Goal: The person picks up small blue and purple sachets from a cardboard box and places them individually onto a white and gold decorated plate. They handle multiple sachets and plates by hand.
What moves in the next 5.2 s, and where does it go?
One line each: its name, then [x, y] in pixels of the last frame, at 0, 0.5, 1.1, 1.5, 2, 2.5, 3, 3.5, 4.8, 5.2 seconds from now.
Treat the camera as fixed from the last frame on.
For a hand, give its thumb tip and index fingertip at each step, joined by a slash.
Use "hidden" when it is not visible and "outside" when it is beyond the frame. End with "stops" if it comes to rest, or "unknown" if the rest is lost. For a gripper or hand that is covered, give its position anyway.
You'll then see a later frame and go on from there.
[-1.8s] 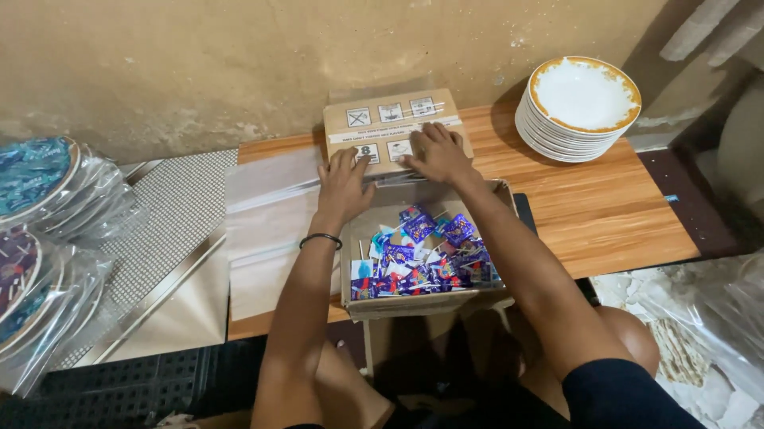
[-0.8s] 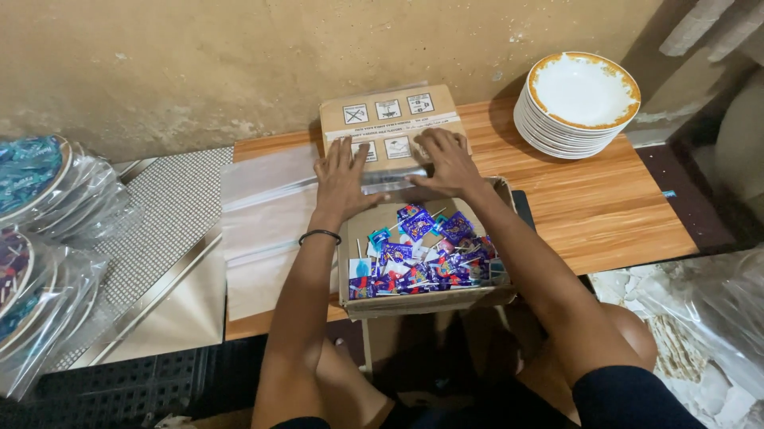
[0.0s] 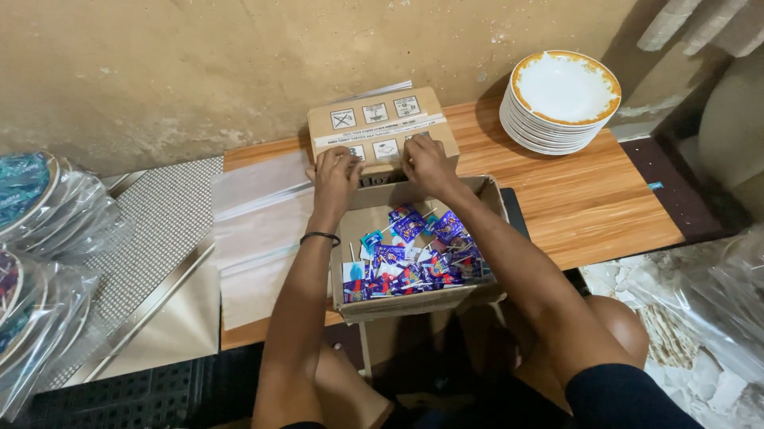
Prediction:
clear plastic bag: [375, 126] [373, 130] [374, 130] [375, 132] [375, 134] [377, 130] [377, 131] [382, 129] [315, 147] [315, 147]
white plate with gold rim: [565, 87] [565, 87] [565, 87] [565, 87] [565, 87] [565, 87] [565, 87] [565, 87] [476, 104] [478, 69]
left hand: [362, 166]/[358, 164] [357, 169]/[352, 164] [359, 169]/[353, 164] [356, 170]/[350, 168] [336, 166]/[337, 161] [347, 159]/[345, 157] [335, 155]/[338, 149] [337, 165]/[342, 161] [439, 121]/[415, 95] [427, 93]/[400, 53]
right hand: [403, 165]/[409, 163] [374, 174]/[379, 163] [385, 165]/[388, 163] [387, 168]/[391, 167] [423, 166]/[428, 157] [395, 171]/[408, 158] [412, 153]/[416, 152] [436, 149]/[431, 138] [508, 116]/[521, 99] [521, 91]/[543, 58]

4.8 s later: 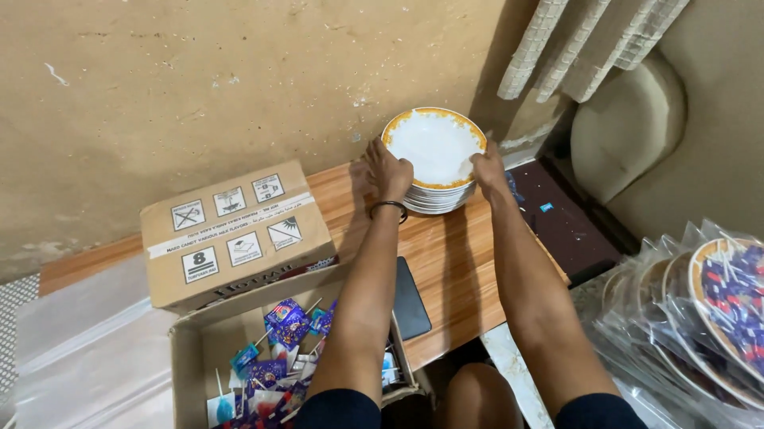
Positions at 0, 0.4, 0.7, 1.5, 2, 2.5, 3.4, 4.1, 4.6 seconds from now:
clear plastic bag: [235, 226] [235, 226] [235, 226] [235, 226] [350, 178] [347, 180] [352, 194] [352, 200] [356, 183]
white plate with gold rim: [434, 147] [429, 118] [408, 149] [404, 231] [404, 246] [407, 244] [405, 240] [398, 232] [390, 222]
left hand: [400, 162]/[376, 137] [383, 140]/[355, 103] [357, 162]/[343, 117] [368, 209]/[371, 187] [333, 203]/[333, 187] [335, 202]/[338, 193] [340, 191]/[334, 192] [347, 189]/[346, 187] [336, 197]/[344, 193]
right hand: [467, 156]/[479, 139] [472, 137]/[492, 105] [459, 149]/[468, 107] [434, 197]/[423, 177] [427, 207]/[414, 192] [431, 206]/[416, 188] [433, 202]/[426, 171] [424, 200]/[425, 176] [426, 191]/[420, 176]

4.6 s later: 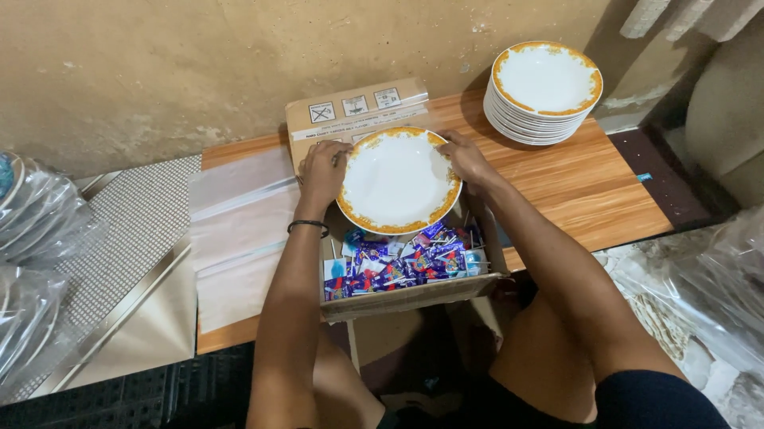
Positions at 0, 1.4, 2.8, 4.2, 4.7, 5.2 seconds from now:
clear plastic bag: [364, 112] [415, 86] stops
white plate with gold rim: [399, 180] [381, 138] stops
purple lollipop sachet: hidden hidden [431, 220] [388, 153] [399, 131] [391, 126]
left hand: [345, 156]/[353, 151] [321, 151]/[322, 136] [321, 151]/[318, 136] [372, 227]/[369, 222] [372, 226]/[371, 227] [355, 215]/[353, 218]
right hand: [437, 148]/[431, 134] [429, 145]/[442, 120] [428, 146]/[433, 127] [418, 153]/[415, 148] [408, 168]/[403, 160] [398, 158]/[399, 148]

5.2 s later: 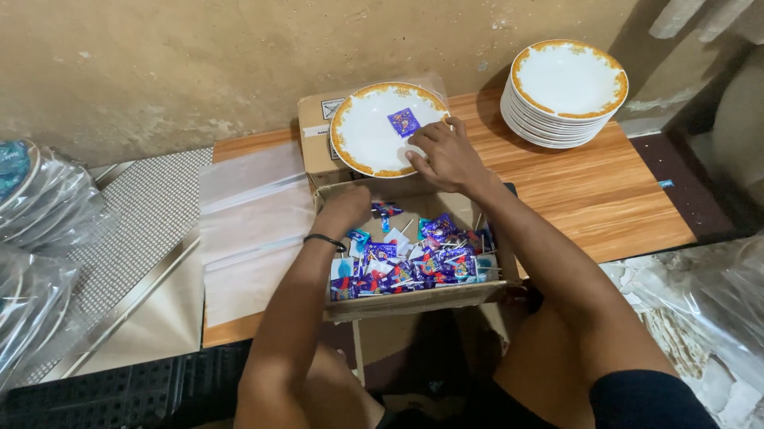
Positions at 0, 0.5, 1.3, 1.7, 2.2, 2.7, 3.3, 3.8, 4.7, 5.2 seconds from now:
purple and red lollipop sachet: [386, 210] [392, 154] [374, 122] stops
purple lollipop sachet: hidden [440, 226] [440, 226] [440, 226] [412, 231] [397, 221] [393, 154] [398, 122] stops
left hand: [364, 211]/[362, 214] [355, 169]/[361, 165] [379, 152]/[376, 149] [406, 185]/[393, 194] [352, 249]/[346, 240] [357, 238]/[356, 233] [357, 211]/[355, 221] [353, 217]/[353, 218] [361, 162]/[355, 159] [356, 148]/[358, 148]
right hand: [410, 154]/[411, 144] [456, 138]/[457, 139] [444, 158]/[449, 158] [428, 208]/[431, 200] [426, 237]/[403, 227] [421, 211]/[422, 208] [418, 156]/[418, 155] [410, 151]/[406, 147] [422, 143]/[422, 138] [423, 145]/[424, 140]

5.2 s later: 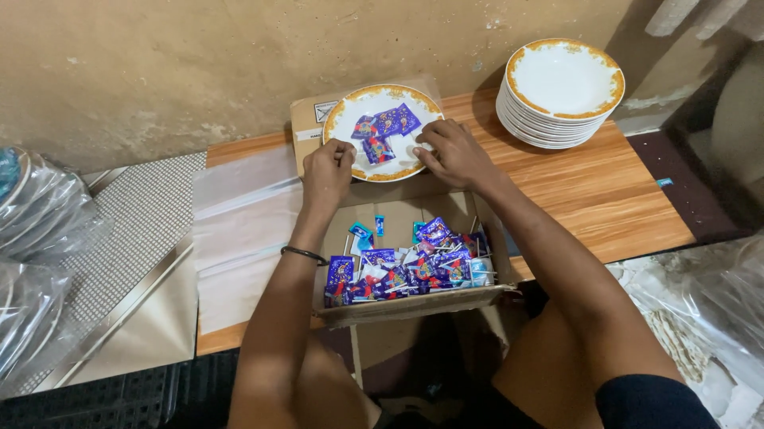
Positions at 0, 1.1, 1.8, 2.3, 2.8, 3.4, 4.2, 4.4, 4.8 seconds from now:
purple and red lollipop sachet: [378, 149] [359, 132] stops
purple and red lollipop sachet: hidden hidden hidden hidden [418, 230] [419, 210] [409, 147] [415, 131] [409, 121]
left hand: [349, 153]/[351, 152] [352, 151]/[344, 156] [379, 206]/[372, 215] [389, 292]/[382, 234] [385, 247]/[390, 240] [362, 215]/[358, 224] [346, 220]/[344, 220] [339, 214]/[339, 219] [338, 209]/[338, 215]
right hand: [417, 149]/[418, 143] [411, 170]/[414, 155] [419, 184]/[438, 186] [434, 263]/[430, 243] [429, 230]/[431, 233] [439, 197]/[438, 192] [439, 143]/[443, 144] [449, 129]/[455, 129] [424, 135]/[428, 136]

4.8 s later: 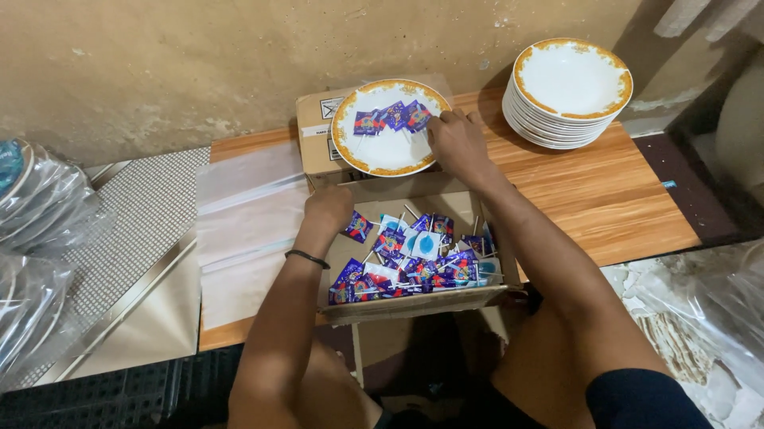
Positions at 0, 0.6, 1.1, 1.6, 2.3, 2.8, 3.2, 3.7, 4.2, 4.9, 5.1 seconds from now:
purple and red lollipop sachet: [357, 226] [356, 201] [383, 143] [383, 121] stops
purple and red lollipop sachet: hidden hidden hidden hidden hidden hidden [405, 195] [430, 140] [428, 118] [416, 115] [417, 115]
left hand: [343, 204]/[342, 210] [360, 207]/[361, 209] [372, 157]/[367, 157] [378, 136]/[373, 142] [387, 222]/[402, 215] [378, 224]/[388, 225] [387, 212]/[387, 211] [376, 214]/[376, 219] [373, 224]/[371, 223] [363, 212]/[363, 217] [366, 205]/[366, 210]
right hand: [431, 131]/[435, 132] [435, 133]/[435, 132] [438, 139]/[442, 135] [433, 142]/[440, 135] [434, 225]/[424, 212] [443, 226]/[450, 218] [430, 189]/[423, 187] [448, 149]/[450, 142] [442, 133]/[444, 132] [423, 146]/[423, 139] [435, 136]/[434, 130]

